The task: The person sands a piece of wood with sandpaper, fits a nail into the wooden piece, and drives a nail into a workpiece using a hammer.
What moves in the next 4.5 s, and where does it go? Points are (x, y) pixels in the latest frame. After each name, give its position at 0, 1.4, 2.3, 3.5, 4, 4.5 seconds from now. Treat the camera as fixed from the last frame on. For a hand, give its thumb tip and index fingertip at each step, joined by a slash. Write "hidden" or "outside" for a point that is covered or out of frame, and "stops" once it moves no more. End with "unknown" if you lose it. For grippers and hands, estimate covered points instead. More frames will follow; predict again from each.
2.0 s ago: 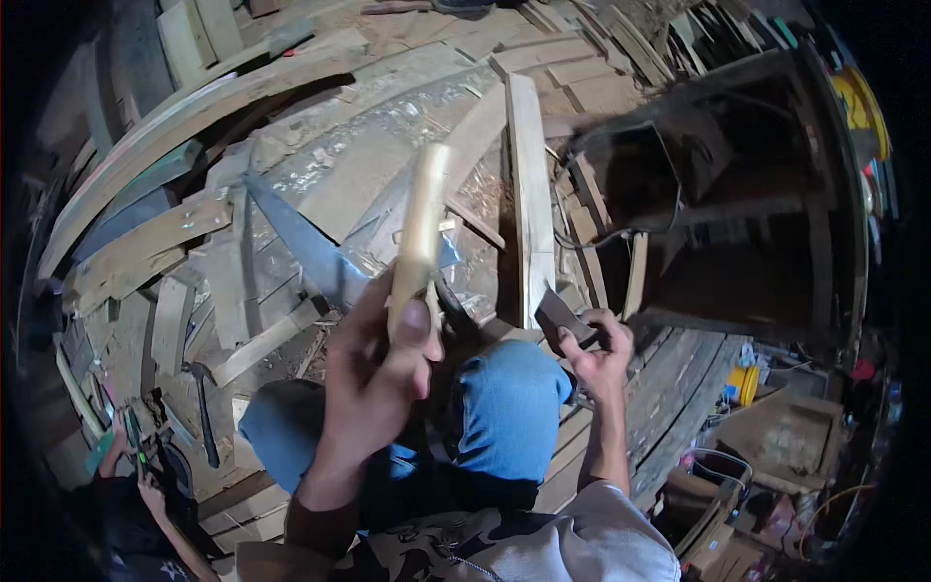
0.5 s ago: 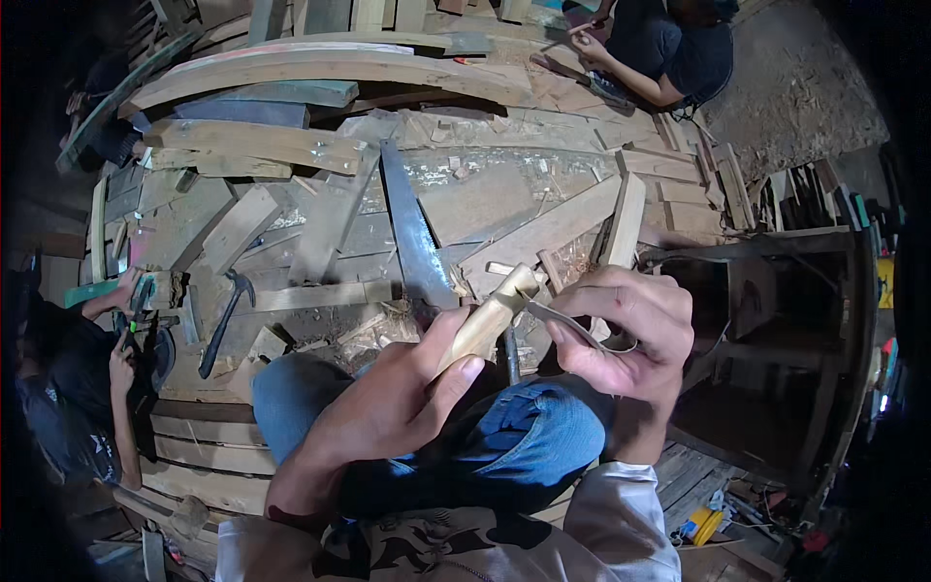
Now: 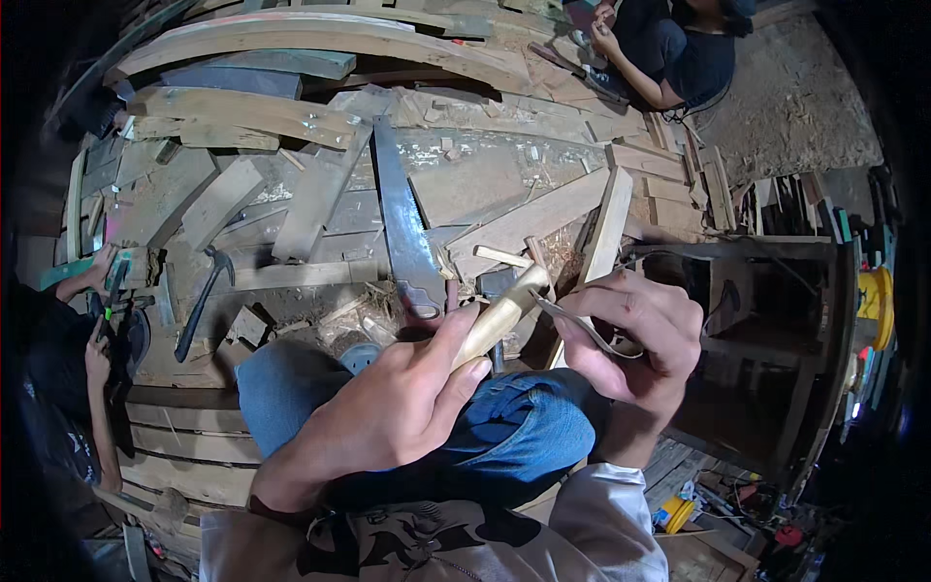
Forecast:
round wooden handle: (492, 323) (485, 312) (487, 303) (480, 296) (486, 296) (486, 303)
folded sandpaper: (585, 326) (557, 309) (555, 302) stops
left hand: (478, 374)/(476, 312) (473, 358)/(469, 298) (478, 344)/(478, 291) (472, 339)/(464, 287) (476, 335)/(472, 279) (479, 341)/(477, 280)
right hand: (556, 340)/(575, 299) (544, 312)/(545, 287) (543, 300)/(545, 283) stops

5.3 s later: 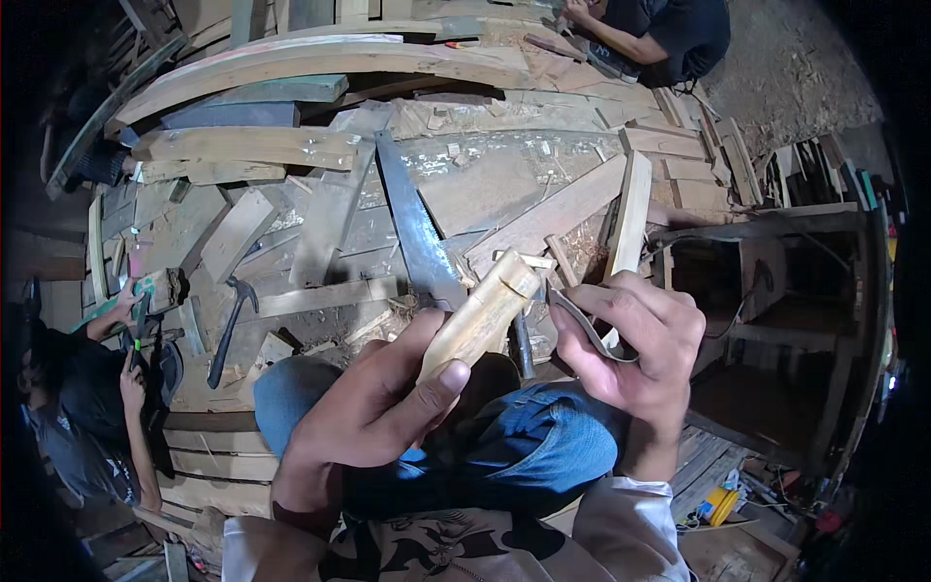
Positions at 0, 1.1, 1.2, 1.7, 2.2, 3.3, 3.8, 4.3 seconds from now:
round wooden handle: (473, 327) (411, 298) (456, 310) (503, 311) (480, 252) (483, 243) (480, 260) (500, 263)
folded sandpaper: (589, 326) (510, 330) (544, 312) (558, 298) (518, 381) (494, 360) (492, 368) (483, 373)
left hand: (467, 369)/(475, 349) (455, 303)/(450, 272) (441, 322)/(464, 284) (495, 313)/(490, 363) (465, 242)/(500, 283) (473, 240)/(495, 277) (474, 246)/(495, 274) (491, 262)/(505, 291)
right hand: (563, 319)/(575, 300) (502, 341)/(500, 273) (532, 323)/(532, 268) (551, 301)/(541, 254) (497, 386)/(504, 364) (477, 362)/(480, 341) (465, 367)/(471, 354) (468, 372)/(472, 360)

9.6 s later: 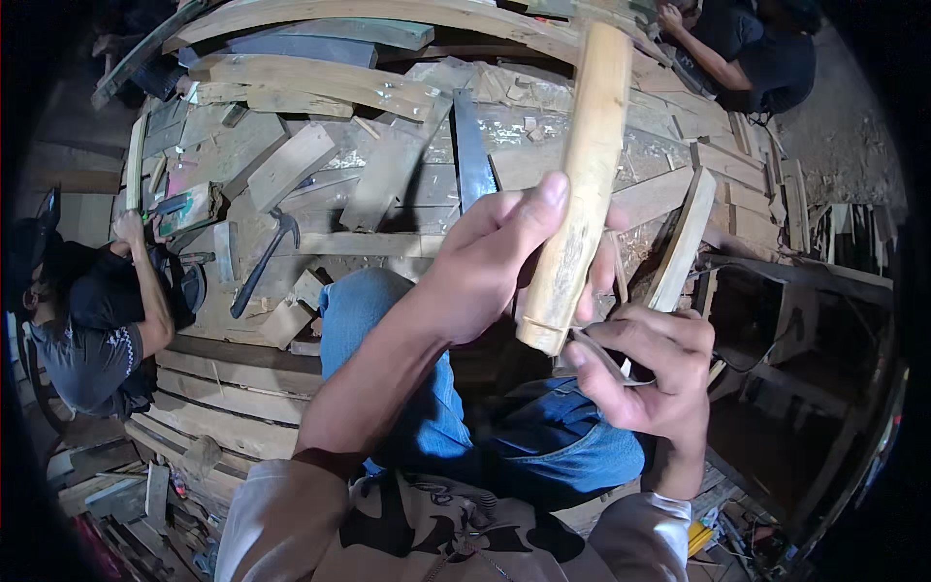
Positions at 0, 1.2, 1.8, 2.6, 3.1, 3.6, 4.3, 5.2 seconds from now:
round wooden handle: (582, 189) (513, 177) (543, 206) (493, 200) (398, 145) (469, 192) (532, 216) (536, 233)
folded sandpaper: (608, 359) (671, 314) (651, 271) (570, 260) stops
long metal nail: hidden hidden hidden hidden hidden (551, 411) (639, 291) (671, 301)
left hand: (553, 160)/(615, 219) (528, 229)/(578, 177) (543, 246)/(566, 174) (484, 222)/(484, 163) (357, 144)/(408, 121) (454, 164)/(465, 151) (513, 177)/(533, 200) (517, 191)/(536, 217)
right hand: (579, 352)/(593, 341) (657, 303)/(666, 291) (640, 273)/(645, 267) (545, 259)/(545, 246) (590, 347)/(594, 344) (550, 416)/(556, 416) (642, 301)/(660, 291) (657, 304)/(688, 297)

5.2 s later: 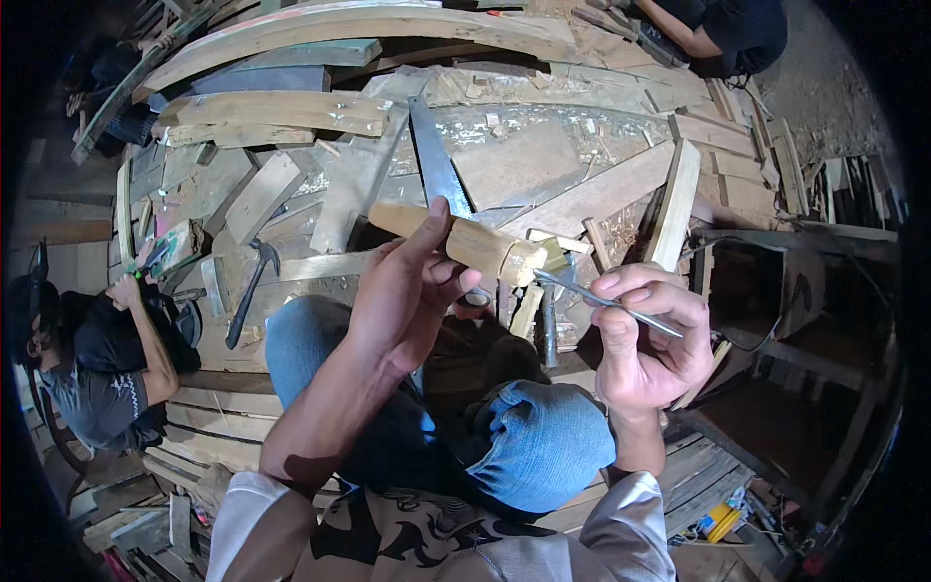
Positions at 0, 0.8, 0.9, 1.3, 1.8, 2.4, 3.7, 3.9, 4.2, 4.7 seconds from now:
round wooden handle: (460, 242) (443, 320) (437, 320) (437, 315) (436, 317) (423, 314) (433, 333) (428, 325) (431, 312) (454, 309)
long metal nail: (607, 303) (442, 321) (436, 325) (438, 317) (444, 312) (442, 320) (429, 330) (428, 322) (442, 318) (464, 312)
left hand: (431, 200)/(459, 224) (435, 297)/(452, 295) (434, 297)/(452, 294) (434, 292)/(445, 296) (445, 323)/(446, 307) (406, 293)/(407, 286) (420, 320)/(415, 310) (423, 313)/(416, 304) (433, 311)/(433, 301) (443, 303)/(440, 296)
right hand: (587, 309)/(630, 295) (439, 325)/(439, 315) (438, 332)/(438, 321) (446, 323)/(449, 314) (446, 322)/(447, 310) (441, 324)/(441, 318) (429, 343)/(435, 324) (432, 346)/(437, 321) (445, 335)/(449, 310) (452, 314)/(453, 299)

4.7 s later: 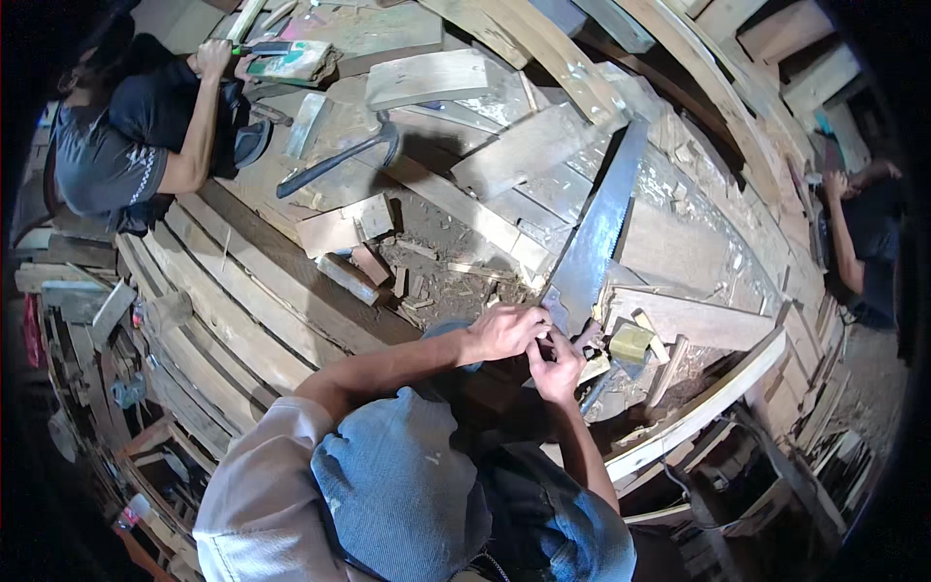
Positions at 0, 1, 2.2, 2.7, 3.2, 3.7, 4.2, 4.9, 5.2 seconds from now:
round wooden handle: (543, 338) (531, 343) (506, 349) (503, 345) hidden hidden hidden (517, 342) (516, 305)
long metal nail: (547, 345) hidden hidden hidden (526, 346) (544, 349) (554, 341) (519, 329) (503, 286)
claw hammer: (340, 157) (331, 167) (534, 333) (538, 323) (553, 328) (575, 333) (638, 322) (652, 273) (647, 295)
left hand: (539, 325)/(543, 317) (339, 167)/(339, 156) (507, 366)/(495, 341) (517, 350)/(499, 337) (523, 358)/(513, 337) (532, 363)/(529, 340) (538, 347)/(537, 335) (513, 327)/(520, 321) (492, 283)/(509, 276)
right hand: (536, 338)/(546, 326) (545, 377)/(556, 362) (509, 354)/(517, 335) (508, 358)/(516, 330) (535, 332)/(536, 322) (577, 331)/(581, 321) (700, 294)/(693, 297) (645, 270)/(658, 276) (662, 261)/(674, 263)

